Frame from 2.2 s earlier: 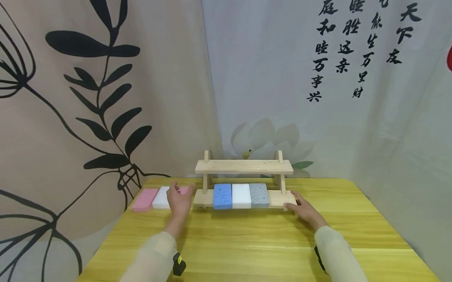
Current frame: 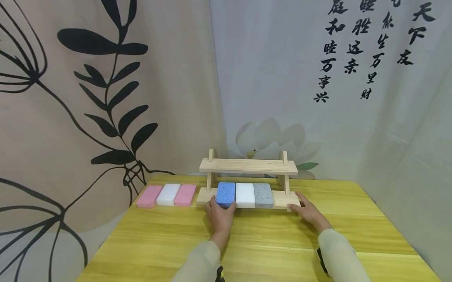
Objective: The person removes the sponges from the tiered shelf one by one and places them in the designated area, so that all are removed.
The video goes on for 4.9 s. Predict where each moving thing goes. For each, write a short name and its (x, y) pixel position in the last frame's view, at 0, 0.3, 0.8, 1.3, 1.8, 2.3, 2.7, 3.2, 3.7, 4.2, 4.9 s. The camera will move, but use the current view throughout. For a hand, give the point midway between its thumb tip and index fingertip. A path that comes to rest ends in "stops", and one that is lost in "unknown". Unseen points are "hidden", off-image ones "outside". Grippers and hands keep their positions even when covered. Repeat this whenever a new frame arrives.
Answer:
blue sponge: (226, 194) (226, 194) (222, 195) (210, 199) (185, 205) (177, 213) (175, 216) stops
left hand: (220, 199) (221, 199) (217, 201) (203, 205) (178, 212) (171, 218) (168, 221) (166, 222) (167, 216) (181, 207) (212, 198)

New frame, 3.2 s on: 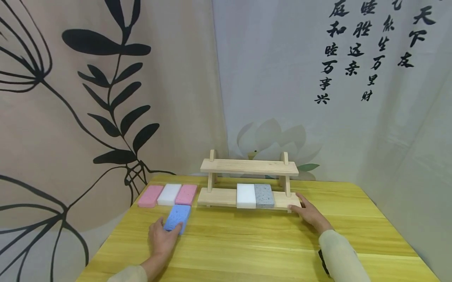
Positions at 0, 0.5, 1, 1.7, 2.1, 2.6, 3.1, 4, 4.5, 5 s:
white sponge: (246, 196) (246, 196) (246, 196) (246, 196) (246, 196) (246, 196) (246, 195) (245, 193) (240, 195) (233, 197)
left hand: (167, 221) (168, 216) (183, 206) (213, 198) (226, 195) (237, 195) (243, 197) (243, 198) (237, 199) (230, 203)

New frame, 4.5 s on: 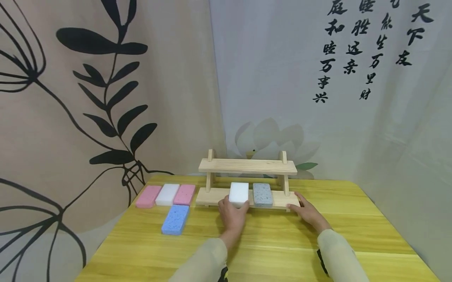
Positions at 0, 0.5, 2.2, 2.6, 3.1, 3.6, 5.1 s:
white sponge: (239, 194) (231, 197) (201, 195) (187, 195) (168, 199) (157, 204) (153, 218)
left hand: (236, 199) (228, 202) (194, 200) (181, 200) (161, 204) (150, 209) (148, 223)

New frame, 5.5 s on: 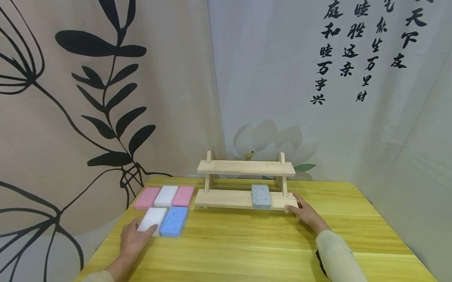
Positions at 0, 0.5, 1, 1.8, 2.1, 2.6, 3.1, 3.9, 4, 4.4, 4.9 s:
left hand: (143, 222) (146, 213) (159, 207) (195, 198) (210, 196) (233, 193) (252, 197) (257, 198) stops

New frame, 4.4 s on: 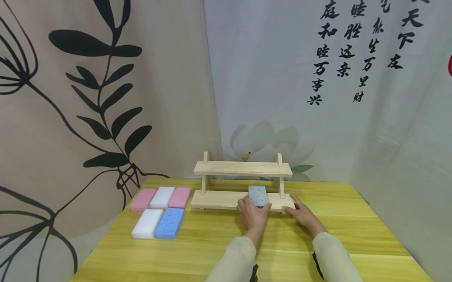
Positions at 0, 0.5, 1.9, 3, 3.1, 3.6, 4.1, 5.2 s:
gray sponge: (258, 197) (258, 196) (235, 200) (190, 200) (187, 200) (169, 200) (150, 202) hidden
left hand: (255, 200) (253, 202) (228, 206) (182, 204) (178, 204) (161, 205) (141, 208) unknown

